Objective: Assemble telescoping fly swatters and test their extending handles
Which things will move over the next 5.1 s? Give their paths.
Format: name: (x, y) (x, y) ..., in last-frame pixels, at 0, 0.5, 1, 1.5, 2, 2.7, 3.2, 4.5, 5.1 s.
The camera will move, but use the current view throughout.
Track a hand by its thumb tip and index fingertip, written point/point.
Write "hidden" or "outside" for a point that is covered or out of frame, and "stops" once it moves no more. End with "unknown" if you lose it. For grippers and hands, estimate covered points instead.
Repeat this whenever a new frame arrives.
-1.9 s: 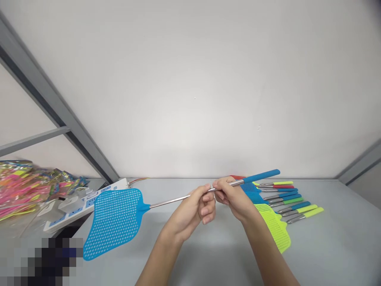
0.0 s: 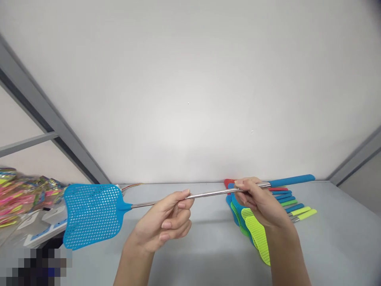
blue telescoping fly swatter: (190, 197) (192, 196) (198, 192) (205, 183) (208, 182) (177, 201) (168, 203) (173, 203) (174, 203)
left hand: (188, 193)/(181, 210) (184, 193)/(177, 212) (180, 189)/(174, 208) (156, 174)/(165, 197) (156, 175)/(166, 196) (209, 191)/(207, 215) (206, 195)/(198, 216) (200, 195)/(185, 213) (199, 195)/(184, 212)
right hand: (236, 181)/(252, 200) (241, 181)/(257, 200) (240, 178)/(254, 199) (242, 176)/(254, 195) (246, 175)/(257, 195) (214, 189)/(219, 213) (209, 193)/(214, 217) (228, 189)/(237, 209) (231, 188)/(243, 209)

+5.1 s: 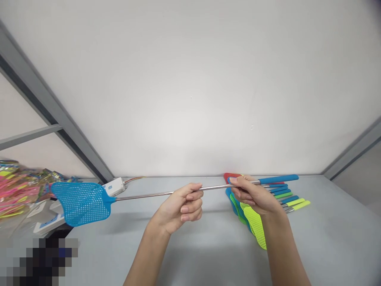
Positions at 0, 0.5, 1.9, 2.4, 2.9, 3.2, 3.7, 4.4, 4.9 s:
blue telescoping fly swatter: (177, 192) (179, 191) (178, 188) (163, 191) (163, 192) (169, 191) (173, 189) (164, 186) (150, 187)
left hand: (201, 185)/(187, 200) (199, 186)/(185, 200) (200, 180)/(190, 200) (204, 180)/(200, 200) (208, 181)/(204, 201) (208, 181)/(205, 203) (203, 183)/(198, 202) (199, 181)/(191, 200) (202, 180)/(195, 201)
right hand: (231, 179)/(242, 198) (233, 179)/(244, 196) (237, 175)/(247, 196) (224, 179)/(228, 200) (214, 181)/(218, 204) (214, 181)/(216, 205) (209, 181)/(211, 207) (208, 179)/(206, 204) (206, 178)/(207, 204)

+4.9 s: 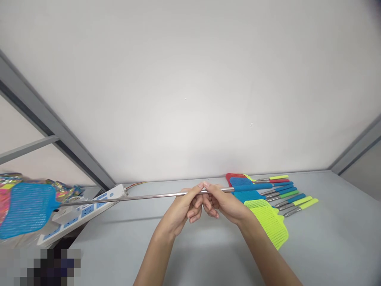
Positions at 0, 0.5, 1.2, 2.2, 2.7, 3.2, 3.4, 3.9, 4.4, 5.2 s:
left hand: (202, 185)/(197, 208) (203, 188)/(190, 207) (193, 189)/(179, 207) (188, 190)/(171, 208) (187, 190)/(171, 209) (187, 190)/(171, 209) (186, 190)/(171, 208) (189, 186)/(177, 205) (199, 185)/(199, 204) (206, 184)/(201, 202)
right hand: (207, 183)/(209, 210) (211, 186)/(226, 206) (223, 185)/(238, 201) (224, 184)/(239, 203) (224, 184)/(239, 203) (226, 184)/(240, 202) (229, 183)/(243, 202) (228, 179)/(240, 197) (217, 182)/(223, 205) (213, 183)/(221, 199)

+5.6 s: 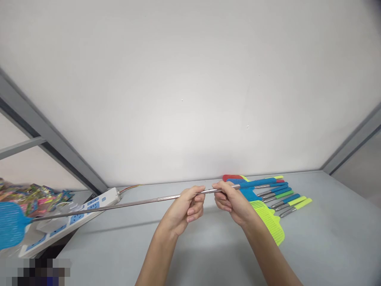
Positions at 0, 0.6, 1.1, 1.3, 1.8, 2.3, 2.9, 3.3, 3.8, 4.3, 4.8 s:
blue telescoping fly swatter: (142, 203) (145, 201) (145, 200) (146, 201) (148, 199) (158, 195) (157, 203) (169, 202) (166, 203) (178, 205) (185, 204)
left hand: (203, 186)/(196, 202) (199, 186)/(192, 202) (199, 186)/(190, 202) (198, 186)/(190, 202) (192, 186)/(183, 201) (192, 187)/(184, 203) (200, 187)/(193, 204) (208, 189)/(201, 205) (209, 189)/(204, 206) (216, 191)/(213, 208) (217, 190)/(220, 211)
right hand: (216, 184)/(228, 196) (228, 180)/(241, 191) (228, 180)/(240, 189) (230, 179)/(241, 187) (238, 175)/(250, 184) (224, 181)/(231, 201) (241, 166)/(242, 181) (264, 167)/(263, 181) (262, 167)/(262, 181) (239, 176)/(236, 191) (245, 174)/(236, 191)

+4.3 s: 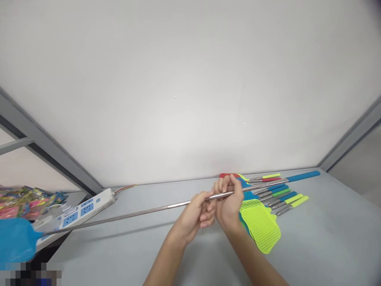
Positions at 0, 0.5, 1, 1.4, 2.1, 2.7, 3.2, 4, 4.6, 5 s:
blue telescoping fly swatter: (170, 207) (178, 206) (218, 181) (229, 188) (255, 206) (234, 221) (240, 221) (251, 223) (256, 232) (241, 228)
left hand: (210, 191)/(206, 209) (211, 190)/(213, 212) (176, 178)/(182, 191) (171, 190)/(177, 197) (195, 214)/(202, 211) (202, 221)/(211, 229) (204, 222)/(210, 240) (206, 225)/(203, 244) (207, 227)/(199, 250) (208, 225)/(202, 254)
right hand: (233, 176)/(230, 191) (240, 174)/(230, 191) (276, 168)/(270, 178) (282, 172)/(281, 180) (217, 199)/(216, 210) (212, 211)/(210, 227) (212, 215)/(216, 237) (211, 220)/(215, 244) (209, 223)/(218, 254) (210, 220)/(220, 253)

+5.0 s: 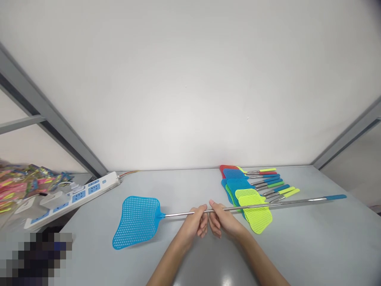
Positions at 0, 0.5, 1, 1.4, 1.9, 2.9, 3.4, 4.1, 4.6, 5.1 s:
blue telescoping fly swatter: (238, 208) (240, 198) (246, 182) (246, 177) (245, 179) (239, 183) (254, 179) (259, 185) (258, 181) (261, 177)
left hand: (208, 205)/(202, 227) (192, 197)/(187, 218) (189, 192)/(184, 213) (196, 178)/(197, 204) (200, 180)/(204, 206) (201, 184)/(207, 215) (191, 174)/(197, 195) (167, 169)/(179, 174) (164, 182)/(179, 182) (168, 188)/(183, 187)
right hand: (211, 201)/(218, 227) (214, 194)/(224, 219) (214, 179)/(225, 200) (221, 171)/(227, 203) (216, 174)/(221, 207) (210, 178)/(210, 210) (223, 170)/(218, 197) (222, 174)/(224, 202) (219, 174)/(220, 204) (220, 173)/(219, 203)

